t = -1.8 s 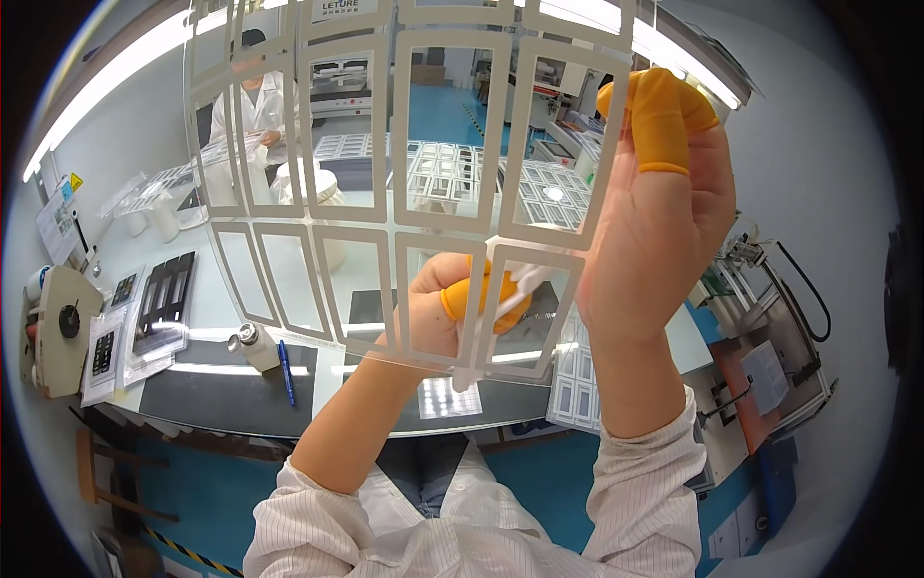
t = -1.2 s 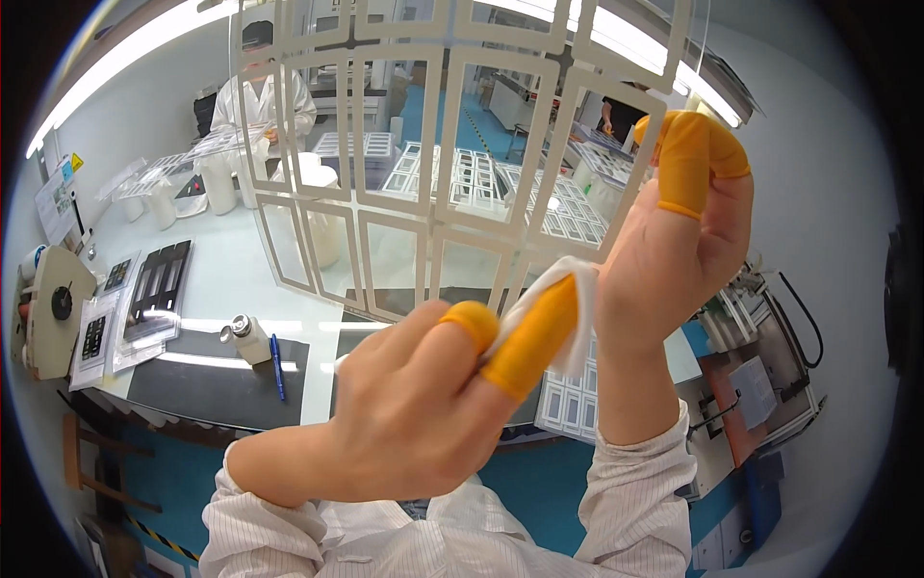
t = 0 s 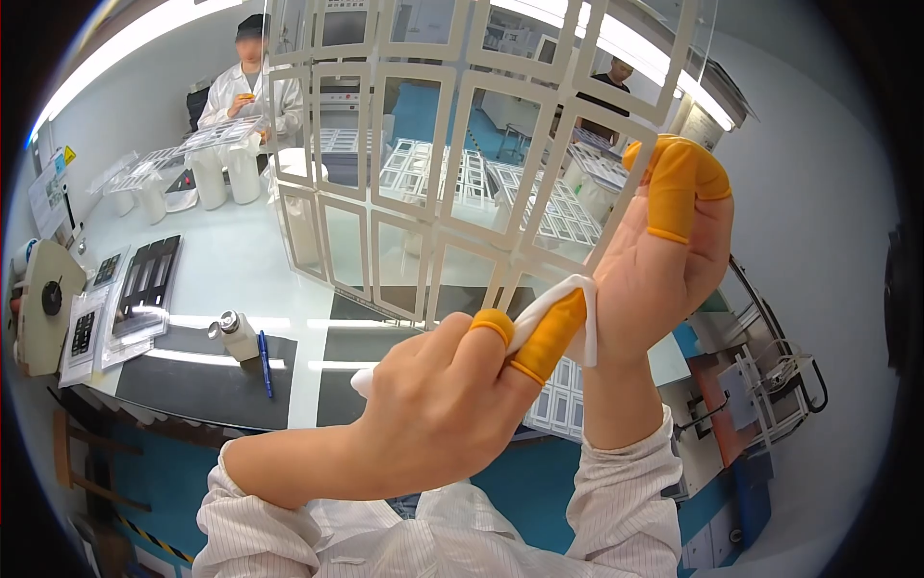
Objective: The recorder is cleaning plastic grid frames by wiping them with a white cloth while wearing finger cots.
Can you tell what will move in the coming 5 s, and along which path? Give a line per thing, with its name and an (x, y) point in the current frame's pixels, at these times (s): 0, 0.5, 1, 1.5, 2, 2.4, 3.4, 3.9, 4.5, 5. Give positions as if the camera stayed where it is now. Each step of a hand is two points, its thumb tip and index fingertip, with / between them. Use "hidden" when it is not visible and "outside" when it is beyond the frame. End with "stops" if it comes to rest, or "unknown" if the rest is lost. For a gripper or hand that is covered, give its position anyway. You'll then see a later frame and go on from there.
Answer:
clear plastic sheet with white grid frames: (459, 152) (441, 157) (455, 188) (451, 199) (473, 166) (476, 162) (469, 166) (509, 137) (446, 166) (410, 192)
white wiping cloth: (560, 303) (529, 280) (565, 292) (485, 402) (338, 389) (390, 403) (432, 332) (396, 415) (318, 403) (420, 264)
left hand: (501, 374)/(508, 346) (442, 367)/(489, 307) (475, 359)/(519, 308) (436, 439)/(448, 412) (369, 407)/(334, 424) (408, 425)/(380, 426) (417, 382)/(407, 375) (414, 442)/(379, 456) (415, 357)/(386, 369) (407, 234)/(416, 250)
right hand: (664, 182)/(681, 150) (678, 194)/(681, 165) (716, 256)/(707, 228) (692, 244)/(683, 218) (687, 193)/(682, 179) (694, 182)/(685, 168) (685, 194)/(680, 177) (714, 178)/(701, 163) (608, 187)/(604, 172) (451, 361)/(453, 349)

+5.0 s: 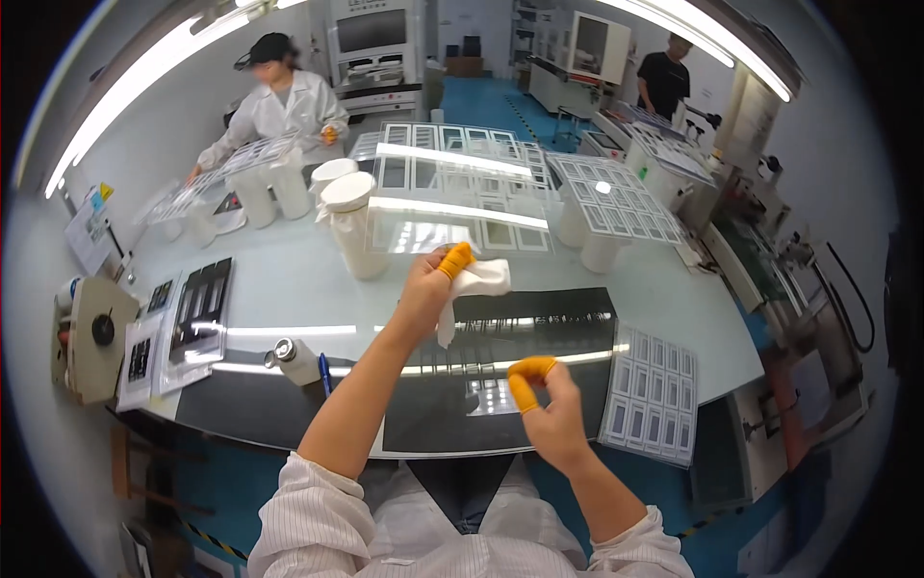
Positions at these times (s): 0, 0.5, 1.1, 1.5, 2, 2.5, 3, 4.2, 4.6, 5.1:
clear plastic sheet with white grid frames: (459, 199) (485, 176) stops
white wiping cloth: (476, 285) (490, 221) (469, 226) (475, 232) (479, 304) (272, 315) (276, 349) stops
clear plastic sheet with white grid frames: (651, 393) (651, 393) (651, 393) (651, 393) (651, 393) (638, 387) (505, 412) (445, 462) (447, 462) (439, 466)
left hand: (460, 249)/(472, 265) (490, 198)/(489, 212) (480, 198)/(487, 213) (484, 193)/(484, 224) (489, 270)/(488, 290) (282, 336)/(272, 323) (432, 421)/(449, 421) (480, 410)/(484, 390) (487, 383)/(487, 374) (437, 491)/(421, 496)
right hand: (515, 388)/(517, 374) (502, 481)/(502, 473) (578, 440)/(588, 426) (593, 448)/(620, 424) (605, 440)/(619, 425) (600, 411)/(610, 411) (444, 498)/(475, 504) (524, 463)/(519, 443) (516, 465)/(513, 446) (484, 454)/(480, 442)

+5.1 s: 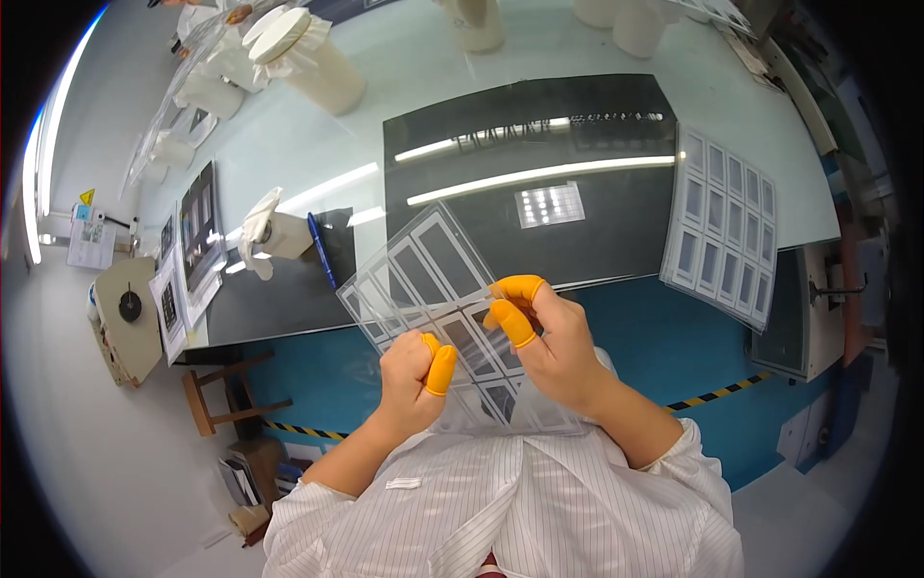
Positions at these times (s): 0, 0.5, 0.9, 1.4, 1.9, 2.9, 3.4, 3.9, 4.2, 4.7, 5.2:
clear plastic sheet with white grid frames: (455, 325) (414, 299) (500, 174) (487, 195) (531, 220) (532, 154) (501, 232) (488, 240) (471, 213) outside hidden
transparent protective film: (440, 321) (474, 395) (353, 406) hidden hidden hidden hidden hidden hidden hidden hidden
transparent protective film: hidden hidden hidden hidden hidden hidden hidden hidden (392, 273) (380, 348) hidden
left hand: (456, 360)/(436, 368) (442, 441)/(415, 454) (350, 437)/(344, 435) (400, 459)/(401, 453) (359, 328)/(378, 323) (481, 355)/(454, 348) (258, 233)/(153, 238) (291, 225)/(240, 270) (373, 310)/(328, 302) (356, 369)/(363, 387) (374, 365)/(378, 373)
right hand: (505, 310)/(500, 291) (499, 255)/(490, 249) (666, 115)/(640, 105) (668, 116)/(638, 112) (696, 169)/(671, 161) (409, 173)/(469, 152) (551, 273)/(603, 273) (500, 294)/(531, 280) (531, 185)/(571, 165) unknown

